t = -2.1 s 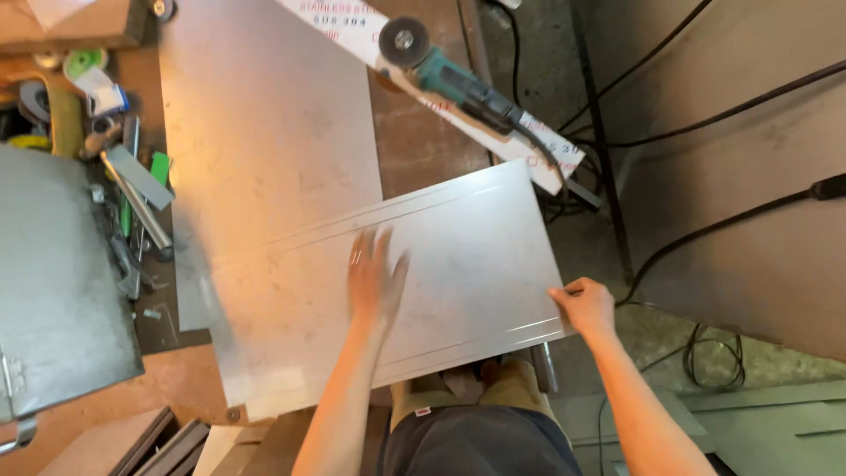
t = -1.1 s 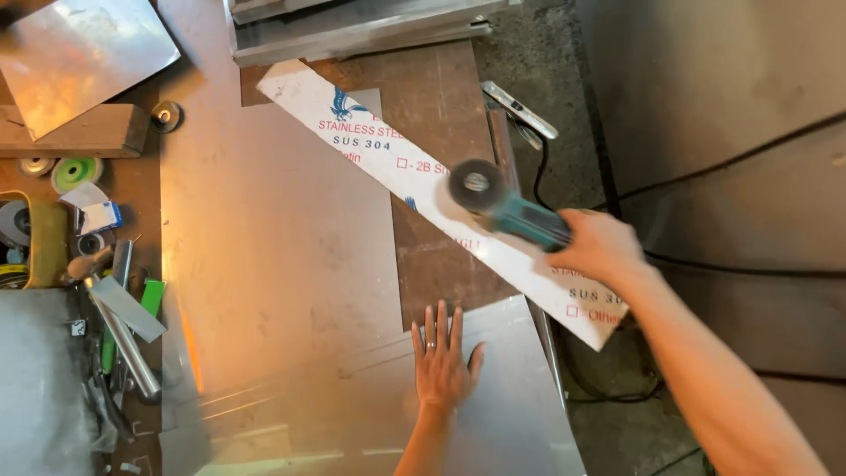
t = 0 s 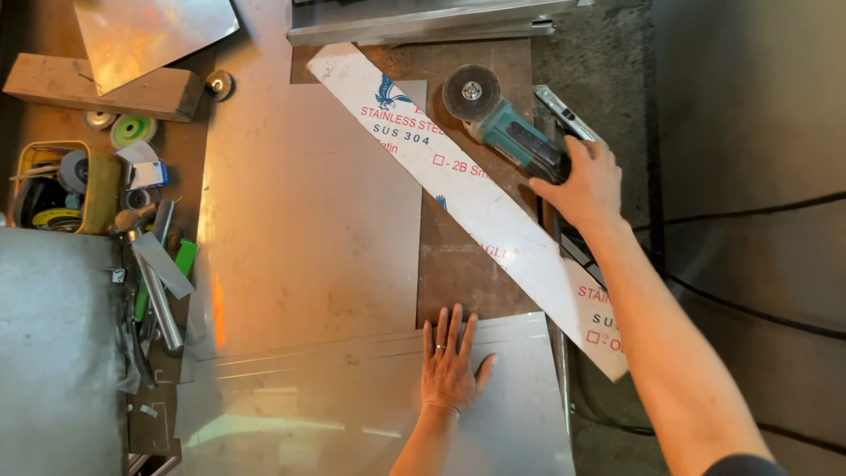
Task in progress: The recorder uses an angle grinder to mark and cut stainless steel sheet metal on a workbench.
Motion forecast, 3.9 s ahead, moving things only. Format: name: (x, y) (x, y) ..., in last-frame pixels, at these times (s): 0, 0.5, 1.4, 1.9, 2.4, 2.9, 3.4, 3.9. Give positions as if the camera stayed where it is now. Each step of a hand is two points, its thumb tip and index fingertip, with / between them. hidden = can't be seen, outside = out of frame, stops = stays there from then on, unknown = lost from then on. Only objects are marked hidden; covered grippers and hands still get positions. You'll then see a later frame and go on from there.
scored rectangular steel sheet: (377, 426) (382, 427) (366, 415) (363, 400) (370, 365) (361, 425) (367, 409) (381, 419)
teal angle grinder: (513, 132) (530, 162) (530, 162) (530, 162) (530, 162) (530, 162) (530, 162) hidden
long steel strip with white printed film: (469, 201) (469, 201) (469, 201) (469, 201) (469, 201) (497, 226) (435, 304) (425, 302)
left hand: (494, 356)/(471, 313) (476, 367)/(457, 329) unknown
right hand: (538, 188)/(571, 143) (552, 453)/(580, 433) (536, 432)/(555, 431) (537, 410)/(557, 403) (625, 355)/(623, 358) (626, 333)/(624, 333) (523, 461)/(517, 462) outside

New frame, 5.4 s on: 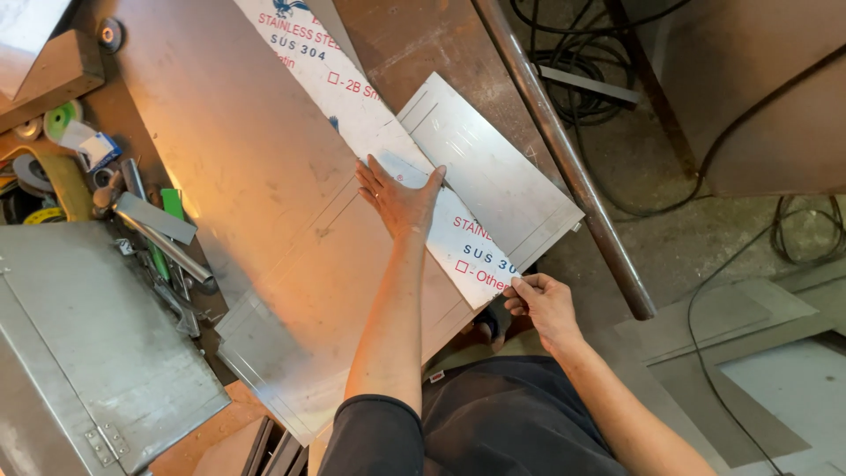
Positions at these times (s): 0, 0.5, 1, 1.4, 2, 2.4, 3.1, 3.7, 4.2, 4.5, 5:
scored rectangular steel sheet: (394, 260) (394, 260) (394, 260) (394, 260) (394, 260) (394, 260) (374, 268) (382, 283) stops
long steel strip with white printed film: (373, 132) (370, 127) (360, 120) (349, 117) (350, 115) (351, 117) (404, 116) (348, 117) (287, 117) (301, 134) (303, 82)
left hand: (445, 171)/(365, 160) (444, 177)/(370, 159) (442, 177)/(371, 161) (439, 175)/(370, 160) (439, 177)/(368, 159) (436, 179)/(366, 161) (423, 211)/(388, 193) (376, 322)/(359, 316) (385, 267)/(381, 278) (404, 264)/(387, 256) (379, 168)/(341, 156)
right hand: (517, 278)/(512, 285) (523, 270)/(520, 277) (525, 269)/(523, 277) (528, 265)/(528, 276) (520, 264)/(523, 275) (521, 265)/(522, 276) (573, 218)/(576, 221) (507, 226)/(507, 231) (480, 245)/(486, 248) (518, 224)/(508, 214) (531, 93)/(521, 83)

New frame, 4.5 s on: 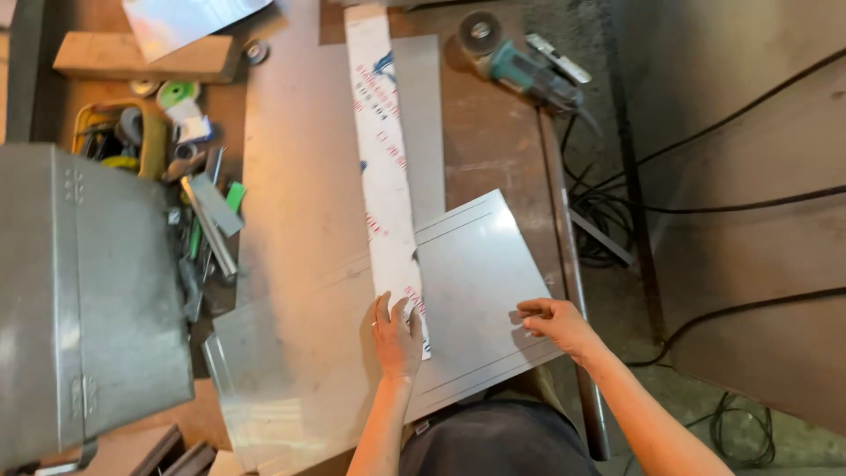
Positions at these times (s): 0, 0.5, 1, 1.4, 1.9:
long steel strip with white printed film: (385, 175) (401, 138) stops
left hand: (418, 312)/(406, 299) (430, 225)/(404, 203) (450, 197)/(406, 180) (443, 218)/(420, 204) (461, 199)/(415, 181)
right hand: (527, 318)/(519, 306) (574, 220)/(567, 210) outside outside outside

